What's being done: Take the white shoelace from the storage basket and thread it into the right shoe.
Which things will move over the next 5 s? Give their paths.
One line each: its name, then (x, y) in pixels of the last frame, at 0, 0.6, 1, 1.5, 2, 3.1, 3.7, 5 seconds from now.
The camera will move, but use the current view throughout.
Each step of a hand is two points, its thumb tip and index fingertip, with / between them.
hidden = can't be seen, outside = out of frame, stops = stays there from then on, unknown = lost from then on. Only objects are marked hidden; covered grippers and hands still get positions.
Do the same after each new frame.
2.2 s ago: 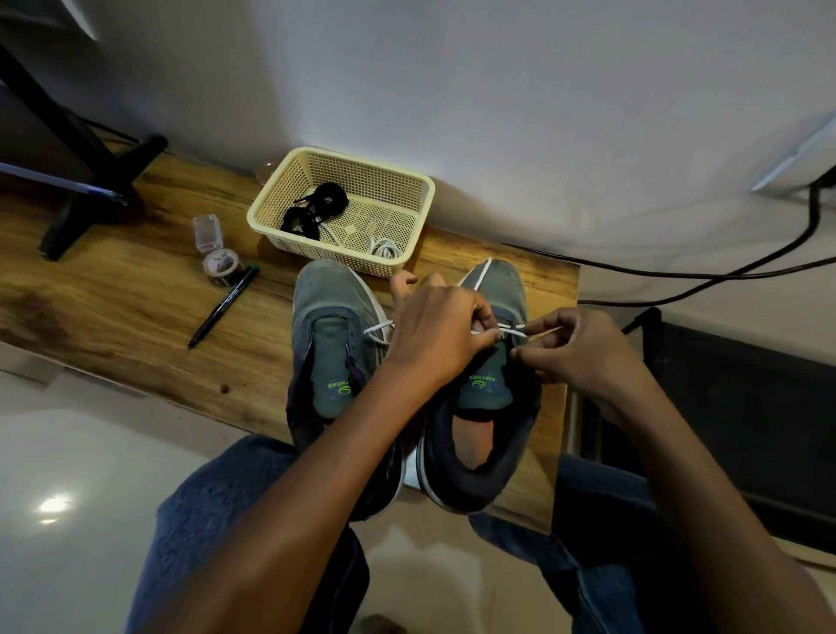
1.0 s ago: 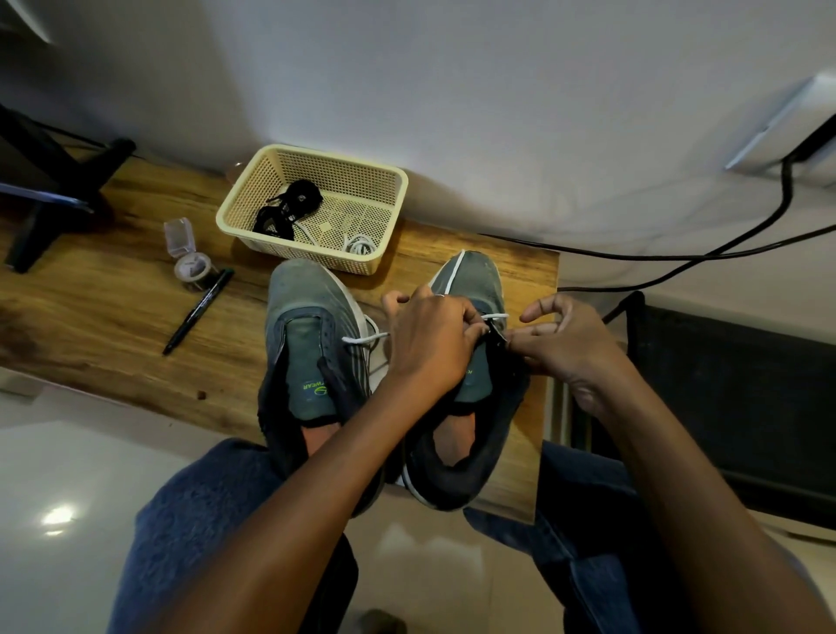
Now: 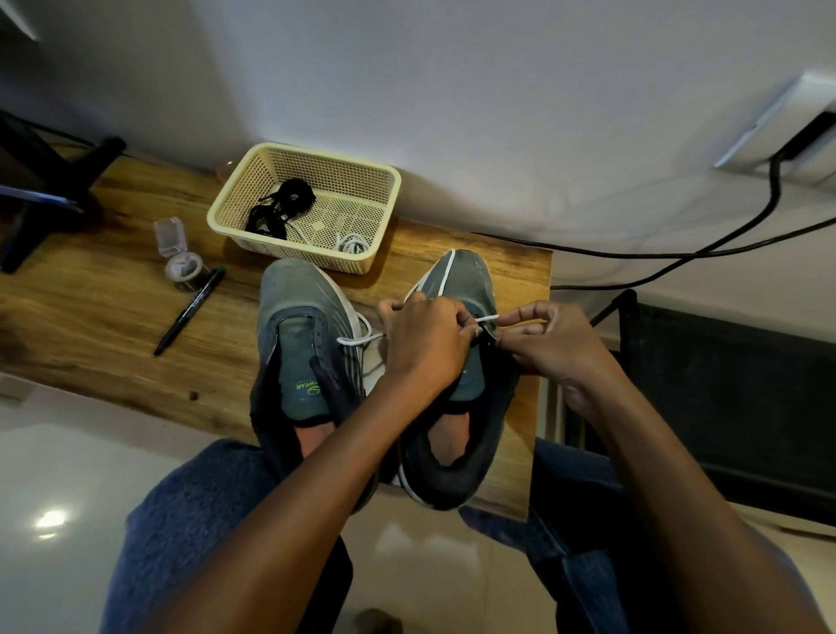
left hand: (479, 311)/(475, 315) (477, 314)/(472, 317) (477, 312)/(472, 314) (485, 318)/(477, 315) (479, 327)/(476, 316) stops
right hand: (492, 337)/(494, 319) (491, 336)/(481, 330) (486, 343)/(476, 341) (490, 344)/(481, 337) (487, 339)/(482, 340) (482, 346)/(491, 341) (485, 348)/(485, 350) (499, 328)/(497, 334)

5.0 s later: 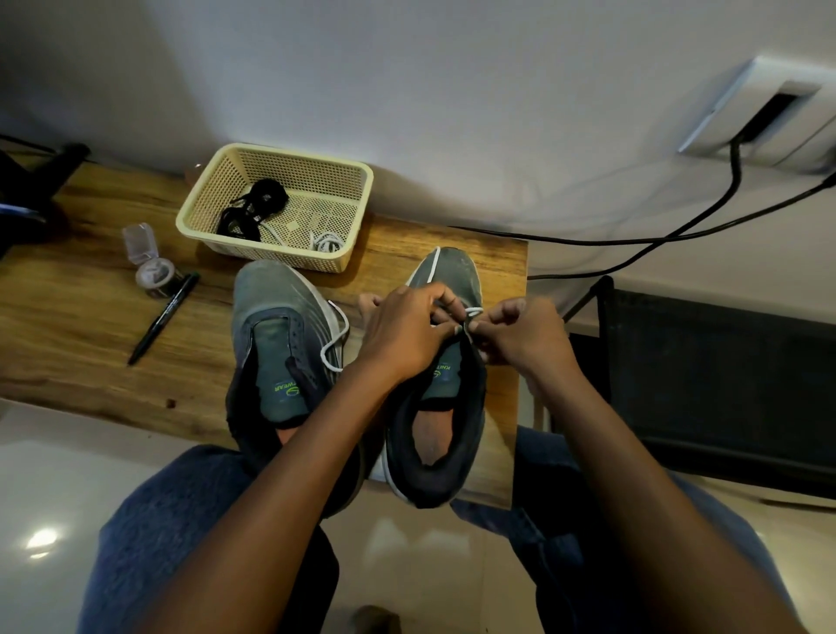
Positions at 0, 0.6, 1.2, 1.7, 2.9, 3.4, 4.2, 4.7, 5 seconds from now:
white shoelace: (472, 314) (450, 315) (435, 309) (421, 304) (438, 306) (439, 307) (389, 297) (386, 301) (391, 309)
grey-green sneaker: (439, 380) (427, 378) (427, 375) (423, 373) (423, 373) (423, 371) (413, 374) stops
left hand: (459, 323)/(461, 320) (457, 319)/(449, 296) (430, 321)/(381, 287) (416, 314)/(373, 295) (418, 314)/(374, 294) (416, 294)/(379, 289) (382, 338)/(384, 336) stops
right hand: (476, 320)/(474, 325) (477, 307)/(481, 308) (478, 294)/(483, 295) (482, 307)/(479, 302) (536, 231)/(529, 241) (542, 225)/(560, 217) (414, 263)/(404, 293) (398, 321)/(400, 314) (404, 331)/(402, 323)

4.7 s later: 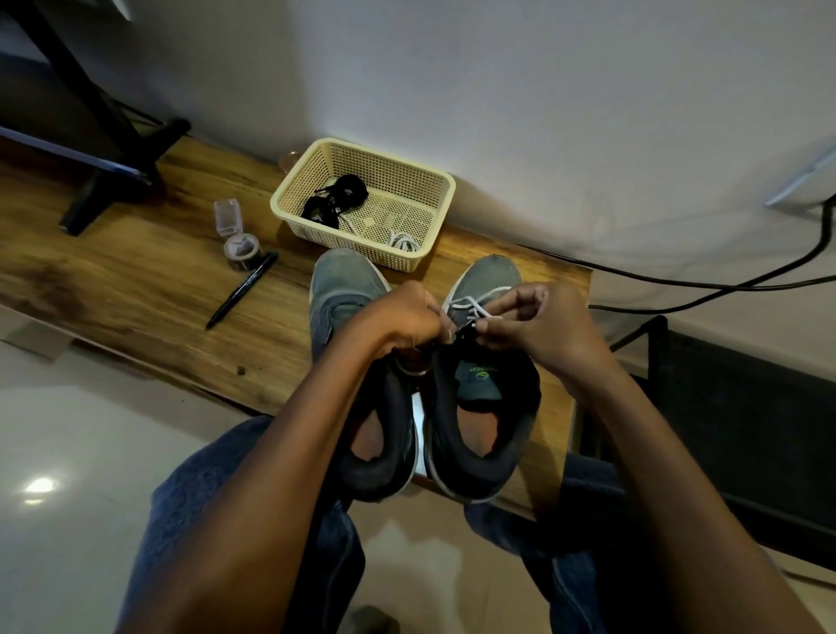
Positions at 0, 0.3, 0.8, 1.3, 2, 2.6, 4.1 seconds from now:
white shoelace: (470, 306) (471, 314) (463, 317) (470, 315) (470, 307) (473, 318) (484, 324)
left hand: (445, 338)/(455, 338) (450, 339)/(455, 338) (450, 334)/(455, 342) (455, 327)/(458, 333) stops
right hand: (478, 327)/(482, 320) (479, 337)/(481, 329) (473, 343)/(475, 336) (478, 340)/(494, 323) (493, 340)/(497, 331) (477, 341)/(487, 306) (509, 344)/(511, 333)

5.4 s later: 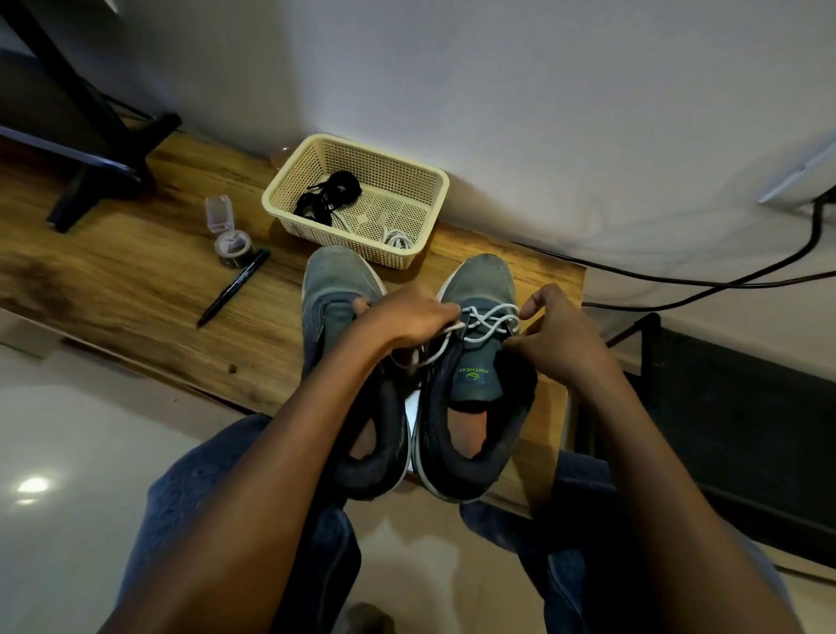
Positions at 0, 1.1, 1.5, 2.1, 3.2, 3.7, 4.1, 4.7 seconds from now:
white shoelace: (479, 322) (482, 316) (489, 314) (487, 318) (511, 318) stops
left hand: (461, 302)/(442, 332) (480, 237)/(498, 232) (453, 213)/(468, 198) (464, 220)/(485, 216) (507, 333)/(502, 333) (509, 327)/(497, 323) (513, 324)/(502, 326) (523, 335)/(516, 332)
right hand: (500, 339)/(520, 314) (471, 264)/(480, 272) (561, 254)/(564, 266) (502, 359)/(512, 350) (518, 356)/(517, 347) (514, 351)/(513, 344) (510, 349)/(509, 346) (525, 337)/(514, 349)

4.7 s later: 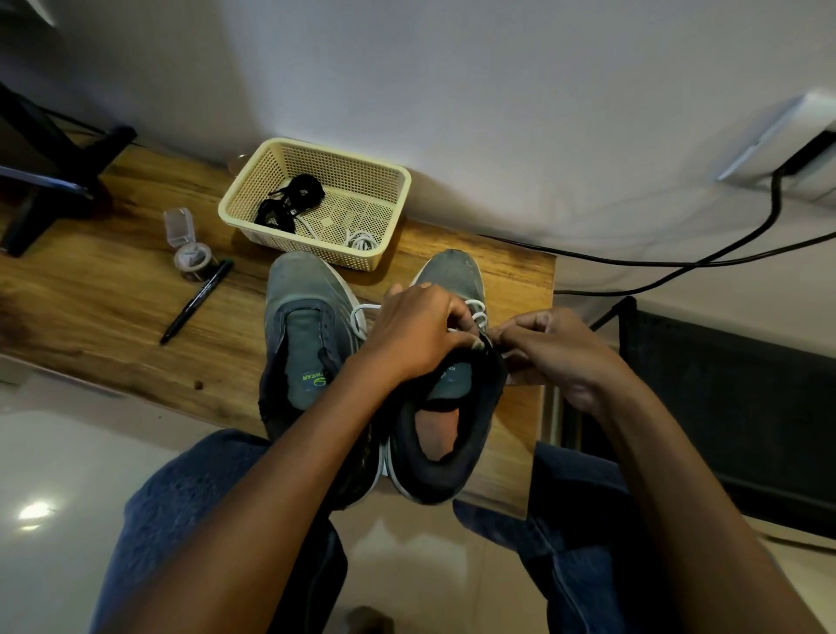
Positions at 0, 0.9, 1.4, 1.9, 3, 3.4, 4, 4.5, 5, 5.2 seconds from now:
white shoelace: (477, 315) (474, 316) (476, 327) (451, 317) (456, 320) (456, 319) (414, 327) (406, 330) (399, 330) (399, 330)
left hand: (487, 330)/(481, 327) (475, 328)/(475, 327) (486, 333)/(474, 311) (454, 348)/(402, 275) (443, 338)/(400, 294) (443, 342)/(414, 297) (403, 336)/(406, 350) stops
right hand: (489, 332)/(478, 345) (487, 337)/(477, 343) (502, 330)/(496, 332) (485, 338)/(487, 345) (591, 255)/(582, 250) (510, 254)/(514, 238) (434, 334)/(421, 326) (418, 332)/(414, 332) (409, 343)/(413, 347) (408, 342)/(412, 343)

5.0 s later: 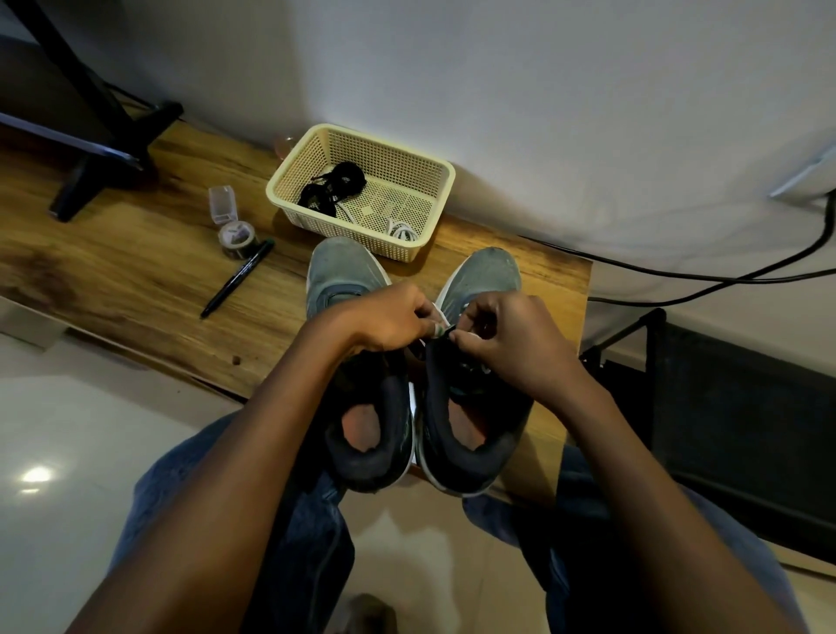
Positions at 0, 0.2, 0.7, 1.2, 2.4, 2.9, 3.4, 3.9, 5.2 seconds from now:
white shoelace: (444, 322) (444, 321) (446, 321) (461, 315) (488, 321) (485, 317) (485, 318) (495, 314) (517, 319)
left hand: (442, 325)/(453, 339) (443, 325)/(451, 341) (438, 321)/(447, 339) (438, 336)/(447, 334) (446, 322)/(435, 323) (482, 290)/(471, 305) (426, 194)/(442, 192) (485, 287)/(498, 278) (532, 339)/(521, 332)
right hand: (452, 335)/(457, 339) (451, 334)/(456, 335) (452, 335)/(458, 338) (452, 339)/(455, 336) (493, 372)/(531, 331) (486, 371)/(524, 332) (489, 370)/(526, 334) (533, 262)/(527, 253) (525, 369)/(526, 356)

